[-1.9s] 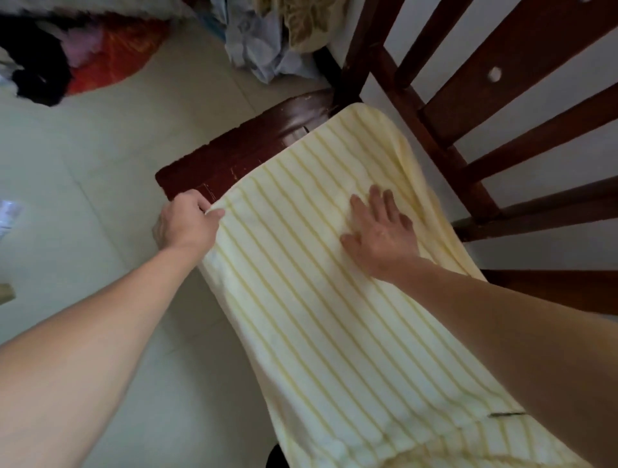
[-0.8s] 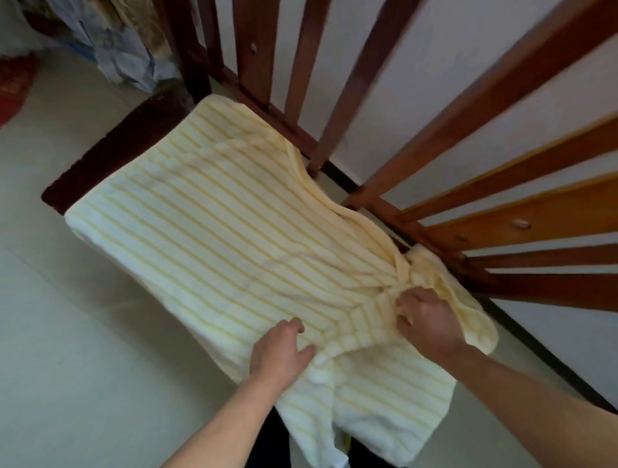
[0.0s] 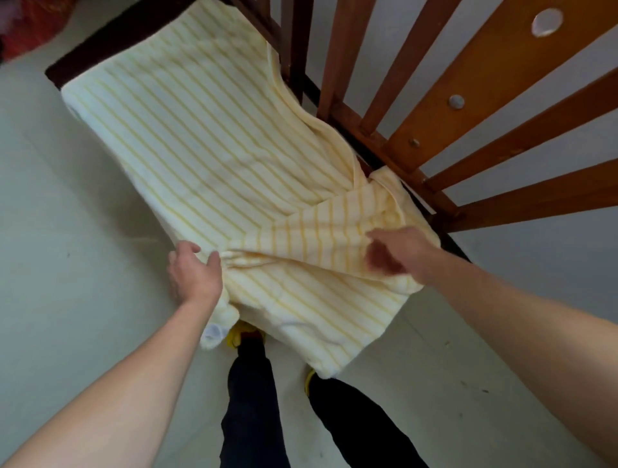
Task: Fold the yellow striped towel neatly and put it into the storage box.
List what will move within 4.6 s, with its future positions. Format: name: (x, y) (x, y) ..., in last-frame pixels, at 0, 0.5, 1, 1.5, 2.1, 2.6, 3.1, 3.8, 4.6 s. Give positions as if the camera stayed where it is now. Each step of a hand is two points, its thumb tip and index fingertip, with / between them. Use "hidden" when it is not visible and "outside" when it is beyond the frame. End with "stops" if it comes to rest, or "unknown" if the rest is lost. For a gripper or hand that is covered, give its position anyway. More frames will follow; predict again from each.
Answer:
yellow striped towel: (251, 183) (239, 197) (253, 202) (281, 282) outside hidden hidden hidden outside
left hand: (215, 253)/(199, 251) (187, 269)/(198, 262) (163, 321)/(175, 311) outside outside unknown
right hand: (368, 235)/(369, 253) (361, 190)/(360, 192) (406, 206)/(423, 201) (569, 242)/(537, 250) outside unknown

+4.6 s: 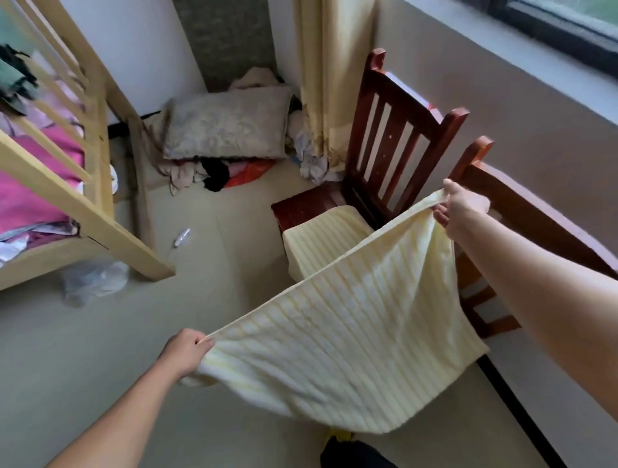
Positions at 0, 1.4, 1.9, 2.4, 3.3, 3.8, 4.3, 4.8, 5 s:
yellow striped towel: (357, 323) (346, 257) (350, 271) (354, 279) (353, 266) (351, 265) (347, 261) stops
left hand: (210, 343)/(192, 351) (312, 210)/(310, 211) (351, 203)/(345, 204) (354, 213)/(347, 210) (348, 182)/(346, 182) (341, 185)/(340, 184) (332, 179)/(333, 178) (338, 190)/(334, 194) (334, 194)/(331, 190)
right hand: (444, 180)/(443, 191) (368, 233)/(370, 236) (449, 315)/(460, 324) (440, 318)/(447, 325) (382, 246)/(387, 244) (386, 245)/(387, 249) (384, 239)/(386, 245) (388, 246)/(393, 248) (380, 248)/(389, 244)

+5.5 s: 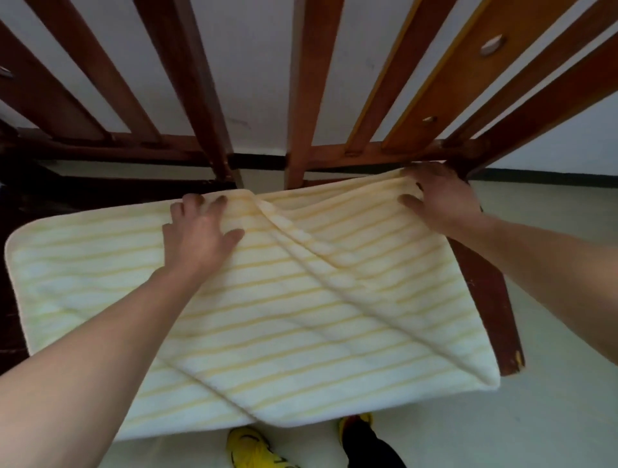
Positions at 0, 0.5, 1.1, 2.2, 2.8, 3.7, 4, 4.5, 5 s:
yellow striped towel: (261, 309) (278, 305) (287, 296) (330, 287) (350, 320) (339, 437) (342, 449) outside outside
left hand: (241, 228)/(221, 196) (237, 228)/(220, 193) (329, 244)/(333, 213) (422, 342)/(423, 277) (419, 339)/(418, 287) outside outside outside outside
right hand: (403, 195)/(404, 176) (416, 195)/(431, 195) (441, 255)/(446, 254) (485, 397)/(481, 380) (494, 438)/(492, 444) outside outside outside outside

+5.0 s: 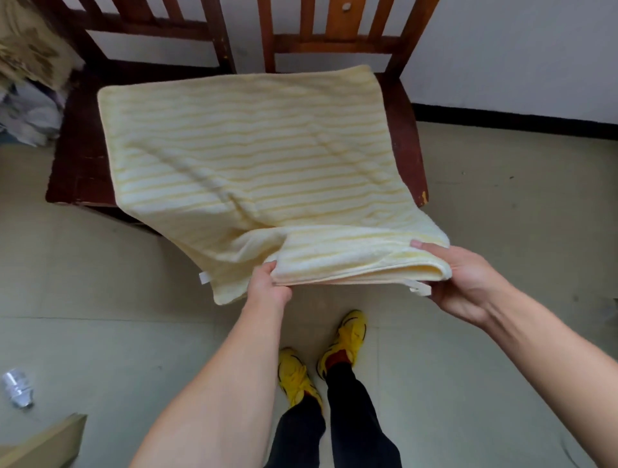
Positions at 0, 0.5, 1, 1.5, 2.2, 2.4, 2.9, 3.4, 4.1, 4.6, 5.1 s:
yellow striped towel: (266, 183) (260, 185) (260, 144) (264, 126) (262, 151) (264, 138) (254, 126) (218, 123) (206, 107) (224, 122) (234, 131)
left hand: (284, 262)/(286, 257) (233, 299)/(226, 286) (205, 220)/(198, 206) (207, 97)/(205, 107) (227, 89)/(219, 99) (226, 100)/(208, 96) (153, 175)/(144, 183) (158, 182)/(159, 173) (65, 68)/(57, 57) (85, 88)/(81, 81) (109, 85)/(99, 90)
right hand: (412, 249)/(397, 249) (431, 242)/(421, 224) (428, 193)/(429, 161) (383, 55)/(383, 71) (362, 74)/(377, 75) (363, 71)/(381, 65) (204, 110)/(203, 112) (217, 150)/(206, 110) (211, 127)/(223, 99) (232, 90)/(240, 88) (237, 73)/(246, 65)

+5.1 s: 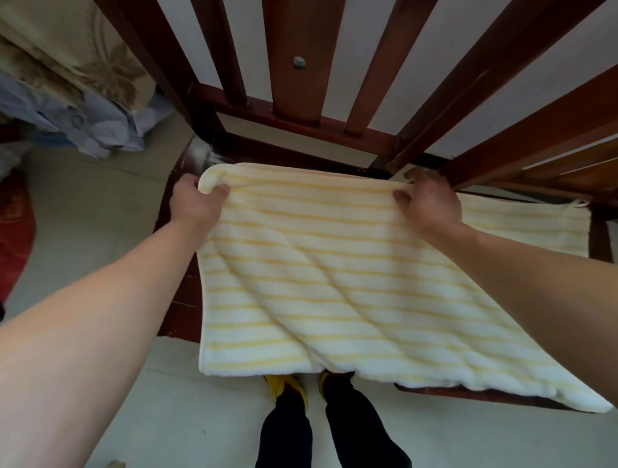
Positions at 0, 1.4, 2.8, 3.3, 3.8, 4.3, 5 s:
yellow striped towel: (386, 285) (376, 298) (403, 294) (424, 314) (380, 383) (290, 325) (280, 291)
left hand: (228, 184)/(212, 185) (239, 236)/(222, 236) (557, 395)/(549, 419) (567, 425)/(556, 421) outside (190, 403)/(199, 416) (249, 333)/(223, 312)
right hand: (399, 189)/(409, 173) (358, 328)/(377, 288) (575, 242)/(583, 226) (600, 247)/(593, 238) (478, 210)/(485, 204) (237, 174)/(272, 159) (236, 248)/(213, 219)

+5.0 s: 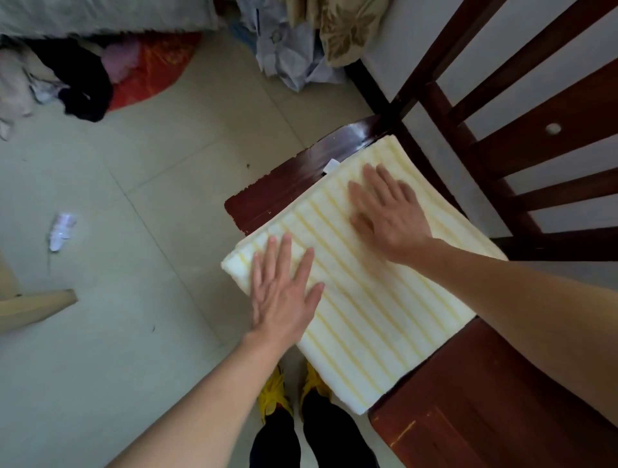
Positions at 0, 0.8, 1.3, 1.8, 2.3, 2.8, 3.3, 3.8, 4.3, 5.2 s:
yellow striped towel: (362, 270) (363, 264) (375, 274) (352, 259) (337, 229) (339, 226) (334, 229) (322, 270) outside hidden
left hand: (317, 281)/(304, 250) (383, 396)/(373, 336) (362, 377)/(351, 374) (267, 306)/(291, 326) (263, 254)/(245, 233) (305, 229)/(310, 195) (284, 237)/(222, 230) (250, 276)/(249, 278) unknown
right hand: (357, 213)/(356, 181) (478, 278)/(505, 271) (479, 283)/(489, 290) (437, 171)/(463, 191) (362, 195)/(354, 168) (344, 188)/(343, 158) (385, 154)/(405, 126) (378, 210)/(395, 211) outside unknown

